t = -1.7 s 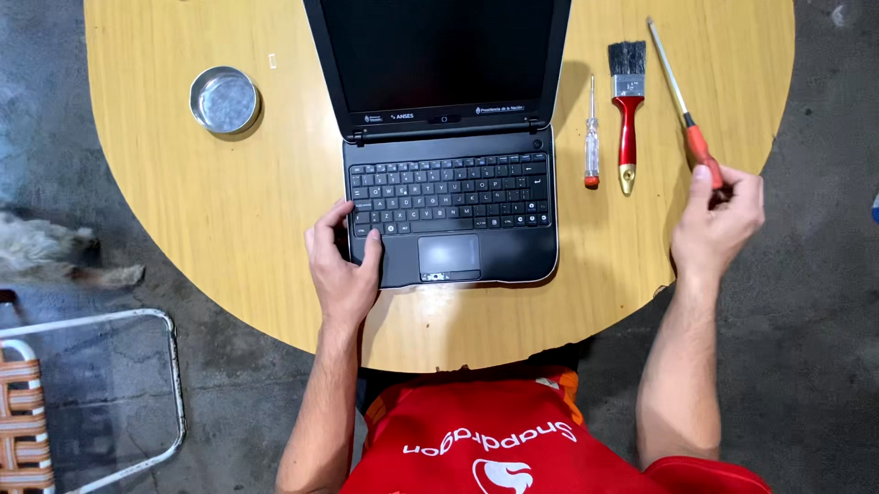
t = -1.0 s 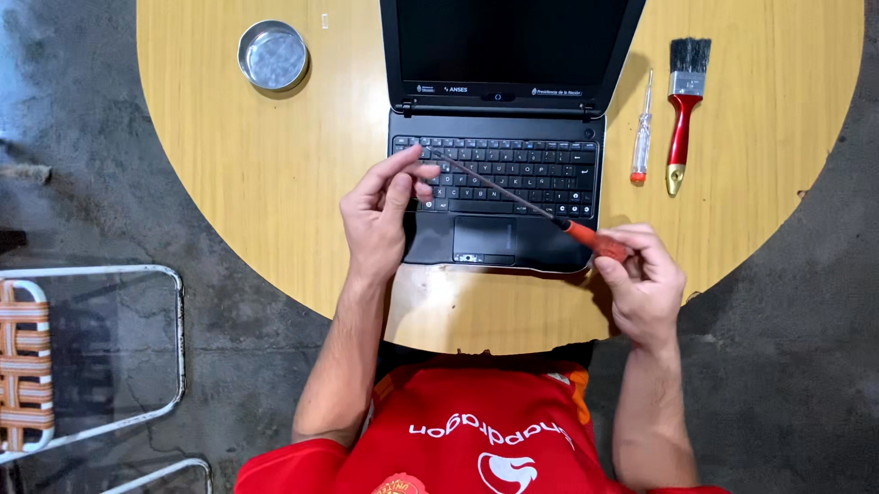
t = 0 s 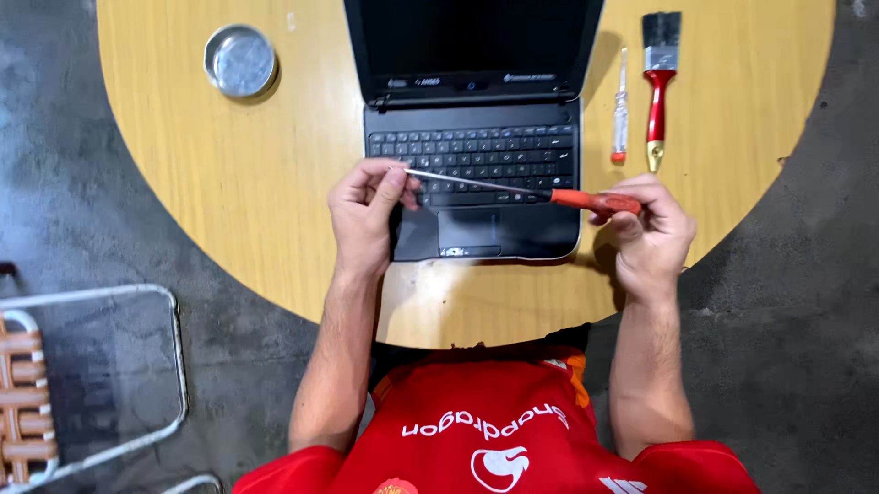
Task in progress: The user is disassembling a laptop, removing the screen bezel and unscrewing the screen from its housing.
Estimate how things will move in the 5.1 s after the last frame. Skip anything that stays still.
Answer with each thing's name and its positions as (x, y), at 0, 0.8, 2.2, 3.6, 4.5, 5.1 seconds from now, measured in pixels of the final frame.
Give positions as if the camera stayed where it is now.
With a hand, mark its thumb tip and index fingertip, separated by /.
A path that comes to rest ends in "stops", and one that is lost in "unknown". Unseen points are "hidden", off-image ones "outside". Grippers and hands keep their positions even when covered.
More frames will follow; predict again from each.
long orange-handled screwdriver: (544, 195) (627, 191) (600, 168) (593, 178) (583, 180) (579, 184)
left hand: (398, 170)/(403, 163) (587, 167)/(615, 126) (563, 178)/(586, 102) (580, 141)/(573, 140) (559, 133)/(572, 129) (561, 133)/(566, 128)
right hand: (605, 220)/(597, 198) (634, 243)/(674, 235) (605, 235)/(649, 239) (576, 145)/(583, 149) (563, 151)/(590, 145) (558, 154)/(586, 146)

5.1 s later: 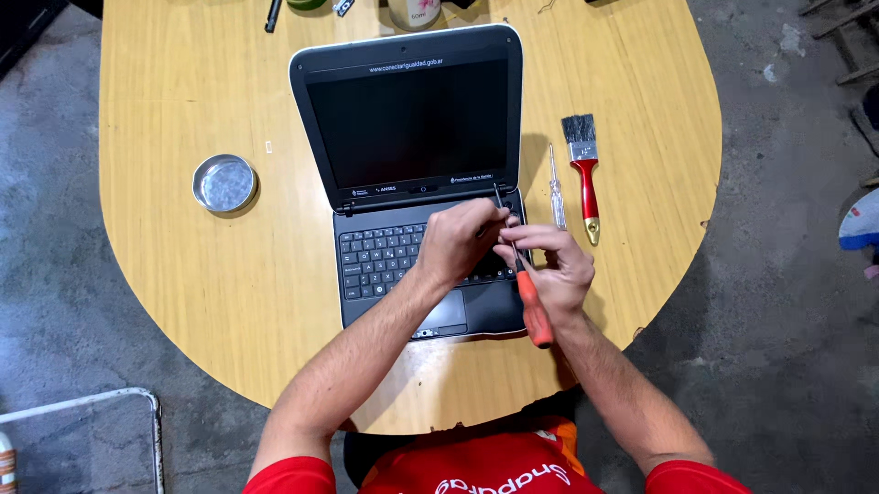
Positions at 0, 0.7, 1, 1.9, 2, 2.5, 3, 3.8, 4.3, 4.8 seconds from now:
long orange-handled screwdriver: (519, 265) (518, 260) (530, 255) (619, 221) (609, 226) (588, 228) (570, 226) (501, 232) (487, 235) (317, 308)
left hand: (501, 221)/(503, 217) (500, 221)/(498, 215) (498, 210)/(491, 203) (478, 243)/(478, 222) (473, 256)/(473, 236) (453, 259)/(444, 233) (339, 239)/(335, 237) (258, 281)/(249, 283) (241, 261)/(224, 258) (357, 373)/(342, 350)
right hand: (494, 243)/(515, 236) (496, 241)/(507, 221) (503, 235)/(507, 232) (586, 226)/(581, 206) (580, 229)/(574, 212) (560, 234)/(555, 218) (543, 236)/(538, 220) (477, 246)/(471, 237) (456, 232)/(452, 228) (326, 294)/(308, 287)

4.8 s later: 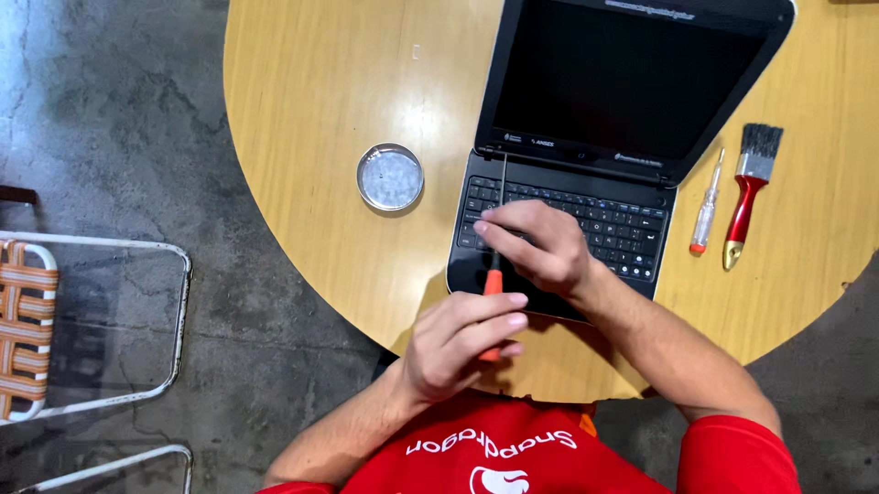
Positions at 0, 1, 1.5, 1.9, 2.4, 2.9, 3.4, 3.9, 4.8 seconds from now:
long orange-handled screwdriver: (496, 262) (500, 239) (503, 234) (502, 222) (521, 223) (510, 221) (500, 221) (504, 225) (514, 224)
left hand: (533, 345)/(533, 321) (520, 302)/(526, 277) (505, 279)/(531, 263) (504, 246)/(519, 251) (535, 256)/(546, 250) (513, 215)/(531, 217) (492, 200)/(525, 202) (512, 205)/(521, 207) (523, 200)/(526, 203)
right hand: (502, 248)/(476, 232) (493, 222)/(479, 214) (492, 217)/(476, 201) (494, 205)/(490, 191) (499, 202)/(502, 191) (515, 198)/(498, 175) (512, 196)/(501, 180) (511, 204)/(505, 188) (517, 203)/(508, 183)

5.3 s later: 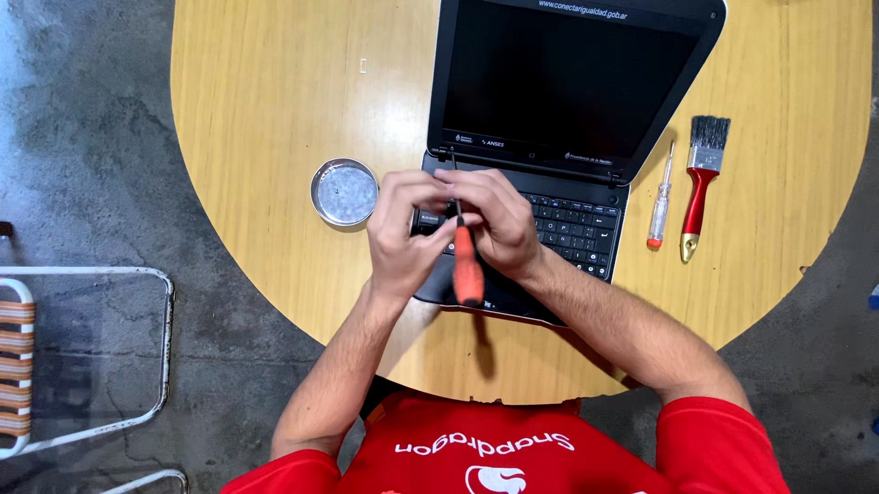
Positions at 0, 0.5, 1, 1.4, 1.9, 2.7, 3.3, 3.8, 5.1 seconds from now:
long orange-handled screwdriver: (460, 221) (523, 195) (454, 302) (462, 277) (464, 264) (467, 264) (466, 254) (468, 260) (551, 207)
left hand: (464, 206)/(454, 201) (448, 286)/(414, 249) (453, 307)/(433, 269) (454, 287)/(432, 249) (483, 302)/(466, 276) (467, 282)/(481, 276) (457, 240)/(475, 239) (472, 234)/(475, 237) (422, 229)/(415, 224)
right hand: (459, 216)/(440, 189) (499, 188)/(479, 190) (443, 263)/(432, 255) (450, 243)/(439, 235) (453, 237)/(443, 227) (455, 234)/(444, 223) (459, 236)/(454, 215) (463, 238)/(456, 215) (477, 214)/(483, 212)

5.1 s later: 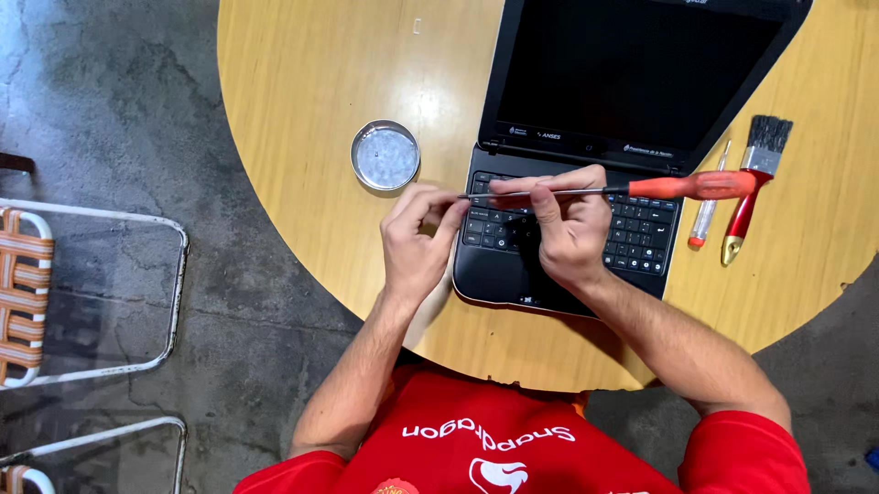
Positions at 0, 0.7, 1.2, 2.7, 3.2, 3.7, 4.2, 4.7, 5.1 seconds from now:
long orange-handled screwdriver: (617, 189) (729, 250) (719, 321) outside outside outside outside outside outside
left hand: (468, 202)/(462, 195) (373, 157)/(365, 151) (531, 236)/(523, 217) outside outside outside outside outside outside
right hand: (536, 189)/(541, 188) (627, 209)/(631, 211) (650, 247)/(646, 258) outside outside outside outside outside outside

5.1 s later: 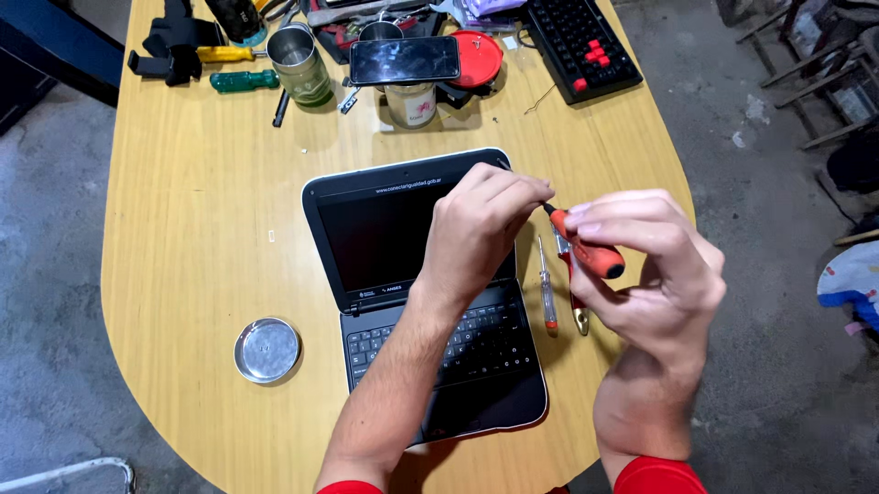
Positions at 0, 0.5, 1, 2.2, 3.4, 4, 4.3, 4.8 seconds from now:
long orange-handled screwdriver: (549, 209) (558, 201) (549, 201) (529, 200) (515, 248) (461, 303) (476, 306) (303, 293)
left hand: (533, 196)/(547, 193) (541, 194)/(556, 187) (544, 183)/(527, 195) (521, 173)/(515, 179) (367, 329)/(372, 307) (240, 372)/(237, 372) (245, 360)/(240, 359) (257, 365)/(263, 377)
right hand: (560, 237)/(586, 226) (562, 218)/(585, 211) (541, 192)/(558, 185) (521, 189)/(526, 191) (495, 258)/(501, 244) (443, 311)/(449, 299) (451, 310)/(458, 302) (286, 293)/(280, 275)

